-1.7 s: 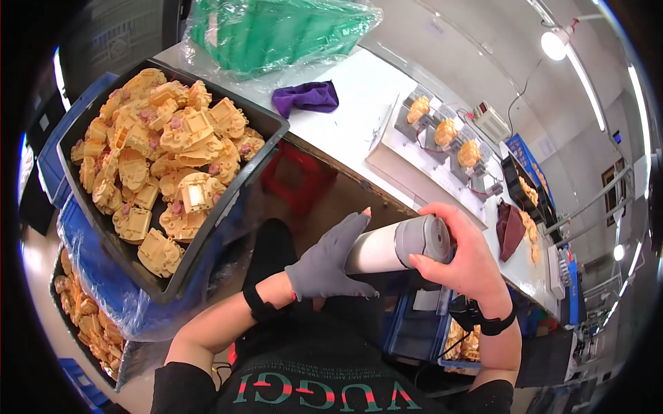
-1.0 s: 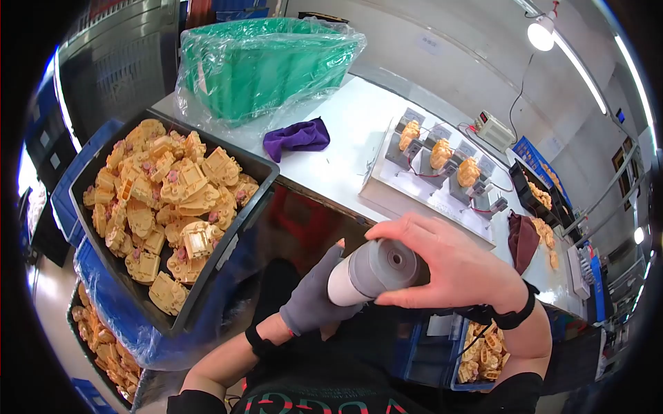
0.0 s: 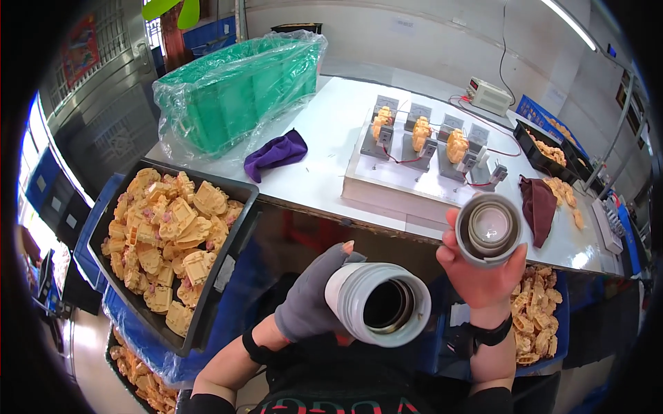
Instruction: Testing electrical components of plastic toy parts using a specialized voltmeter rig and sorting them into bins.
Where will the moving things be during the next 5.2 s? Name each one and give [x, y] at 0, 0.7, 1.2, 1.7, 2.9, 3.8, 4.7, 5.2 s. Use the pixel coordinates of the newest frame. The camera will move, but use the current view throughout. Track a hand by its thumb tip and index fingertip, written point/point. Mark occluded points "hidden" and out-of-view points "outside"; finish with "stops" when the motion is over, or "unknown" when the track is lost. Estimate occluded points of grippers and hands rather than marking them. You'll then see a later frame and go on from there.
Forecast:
white thermos bottle: [365, 298] [363, 336] [359, 323] [351, 314] [333, 307] [342, 312] [331, 322] [325, 324]
gray thermos lid: [489, 229] hidden hidden hidden [408, 293] hidden hidden hidden
left hand: [358, 297]/[362, 256] [346, 286]/[353, 253] [340, 268]/[351, 238] [319, 244]/[335, 213] [310, 263]/[329, 239] [331, 276]/[322, 234] [315, 274]/[303, 257] [299, 268]/[304, 243]
right hand: [522, 253]/[468, 197] [418, 288]/[400, 290] [419, 288]/[400, 290] [416, 287]/[403, 289] [418, 287]/[401, 289] [425, 289]/[405, 291] stops

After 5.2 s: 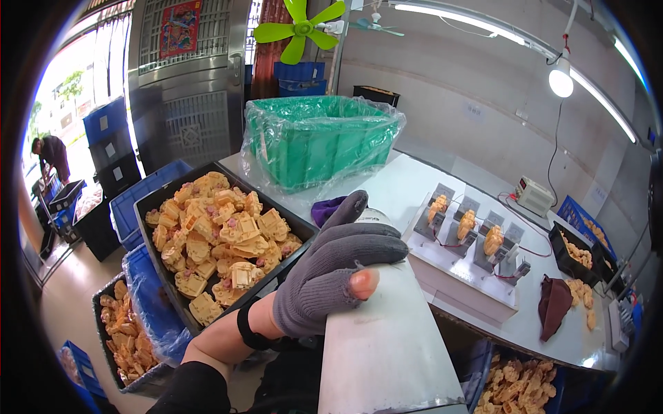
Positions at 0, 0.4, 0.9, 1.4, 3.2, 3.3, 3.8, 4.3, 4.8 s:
white thermos bottle: [380, 326] [388, 325] [396, 323] [386, 333] [374, 336] [374, 335] [378, 332] [387, 327] [391, 322]
left hand: [375, 287]/[387, 270] [379, 285]/[398, 268] [389, 278]/[412, 254] [385, 301]/[401, 264] [371, 301]/[380, 280] [370, 300]/[380, 280] [370, 295]/[388, 274] [380, 285]/[403, 261] [382, 286]/[409, 257]

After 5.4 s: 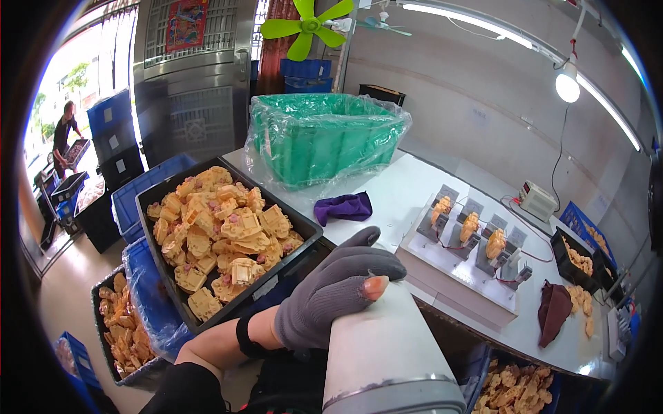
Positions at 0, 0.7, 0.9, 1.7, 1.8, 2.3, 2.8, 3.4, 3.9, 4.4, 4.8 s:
white thermos bottle: [381, 344] [380, 340] [387, 339] [386, 347] [387, 346] [386, 343] [390, 344] [402, 342] [404, 340] [377, 369] [372, 366]
gray thermos lid: hidden hidden hidden hidden hidden hidden hidden hidden hidden [421, 367] [489, 341]
left hand: [382, 317]/[398, 279] [375, 325]/[381, 274] [381, 325]/[396, 283] [382, 316]/[397, 290] [384, 316]/[399, 289] [381, 305]/[402, 279] [384, 303]/[412, 282] [394, 294]/[428, 280] [396, 296]/[432, 273] [375, 360]/[390, 319] [369, 382]/[385, 339]

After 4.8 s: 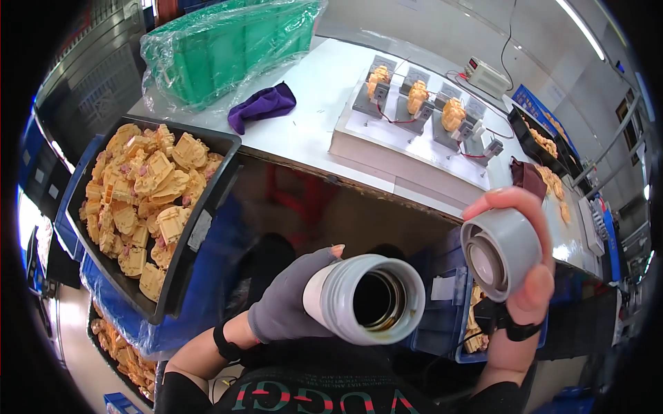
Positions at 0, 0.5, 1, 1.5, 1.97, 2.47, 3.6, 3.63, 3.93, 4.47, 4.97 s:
white thermos bottle: [347, 297] [337, 291] [348, 287] [363, 272] hidden hidden hidden hidden hidden hidden hidden
gray thermos lid: [500, 253] [393, 278] [388, 274] [414, 259] hidden hidden hidden hidden hidden hidden hidden
left hand: [350, 316]/[352, 258] [365, 326]/[390, 266] [350, 322]/[367, 258] [364, 297]/[374, 249] [373, 242]/[374, 197] [342, 148]/[337, 146] [266, 167]/[260, 151] [261, 166]/[254, 148] [250, 177]/[241, 163] [305, 174]/[306, 157] [302, 174]/[302, 156]
right hand: [540, 287]/[485, 195] [415, 321]/[360, 256] [390, 328]/[378, 245] [393, 255]/[418, 232] [405, 236]/[402, 207] [401, 246]/[411, 228] unknown

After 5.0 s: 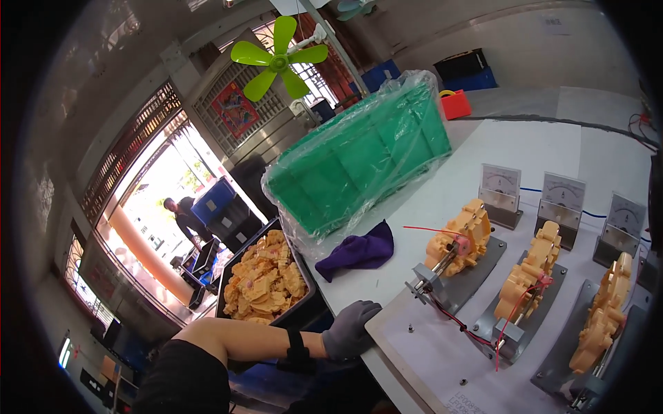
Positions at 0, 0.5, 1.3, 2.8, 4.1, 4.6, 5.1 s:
left hand: [379, 335]/[384, 317] [388, 332]/[398, 316] [436, 315]/[449, 291] [403, 313]/[416, 298] [402, 306]/[414, 291] [404, 307]/[413, 291] [395, 305]/[404, 291]

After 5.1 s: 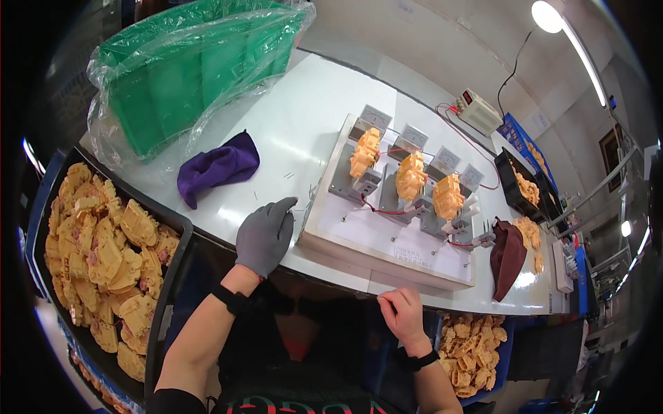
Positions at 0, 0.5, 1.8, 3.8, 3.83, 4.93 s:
left hand: [288, 215]/[293, 200] [320, 226]/[328, 214] [332, 228]/[335, 222] [335, 219]/[334, 216] stops
right hand: [384, 299]/[388, 300] [383, 285]/[390, 287] [382, 292]/[390, 294] unknown

